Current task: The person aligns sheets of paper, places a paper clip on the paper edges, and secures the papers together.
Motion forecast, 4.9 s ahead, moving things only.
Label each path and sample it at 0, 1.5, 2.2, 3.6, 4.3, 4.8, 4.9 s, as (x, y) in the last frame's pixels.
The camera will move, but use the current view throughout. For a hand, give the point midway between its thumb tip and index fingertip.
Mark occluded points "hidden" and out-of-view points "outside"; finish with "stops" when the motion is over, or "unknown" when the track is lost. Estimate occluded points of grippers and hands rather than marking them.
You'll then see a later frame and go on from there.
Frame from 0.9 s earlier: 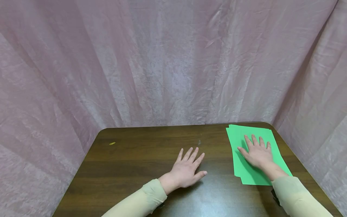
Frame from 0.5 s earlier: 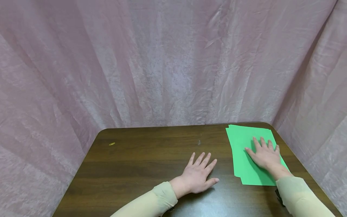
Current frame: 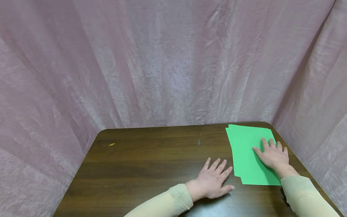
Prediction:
stack of green paper sheets: (255, 153) (255, 153) (248, 153) (238, 155) (232, 156) (223, 157) (221, 157)
left hand: (231, 176) (248, 184) (242, 185) (232, 176) (225, 176) (216, 179) (213, 179)
right hand: (256, 142) (260, 145) (255, 146) (246, 146) (239, 149) (231, 150) (229, 150)

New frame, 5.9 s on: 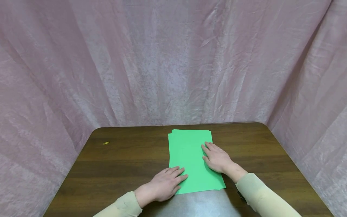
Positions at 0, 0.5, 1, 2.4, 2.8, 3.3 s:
stack of green paper sheets: (192, 159) (185, 158) stops
right hand: (201, 151) (193, 150) (192, 149) (213, 142) stops

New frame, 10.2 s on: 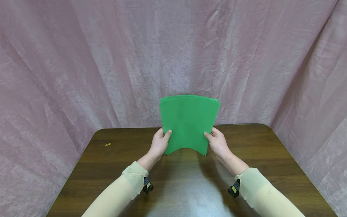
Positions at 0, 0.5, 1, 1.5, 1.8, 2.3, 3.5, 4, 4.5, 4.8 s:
right hand: (201, 131) (201, 131) (201, 131) (201, 131) (202, 131) (201, 132) (205, 120) (207, 110) (208, 105) (207, 103)

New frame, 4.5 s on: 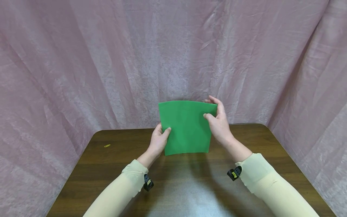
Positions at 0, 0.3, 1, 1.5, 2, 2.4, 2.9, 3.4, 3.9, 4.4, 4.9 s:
right hand: (205, 105) (204, 103) (181, 109) (167, 112) (191, 105) (210, 102) (206, 117) (205, 120) (204, 123) stops

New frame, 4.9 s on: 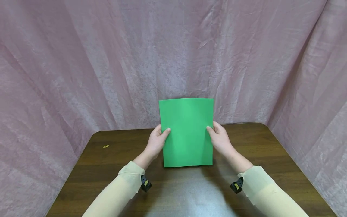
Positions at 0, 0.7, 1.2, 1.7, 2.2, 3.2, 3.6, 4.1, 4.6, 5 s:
stack of green paper sheets: (187, 133) (188, 143) (188, 149) (189, 154) stops
left hand: (169, 127) (170, 134) (171, 140) (171, 145) stops
right hand: (204, 125) (204, 133) (203, 138) (203, 143) (203, 145) stops

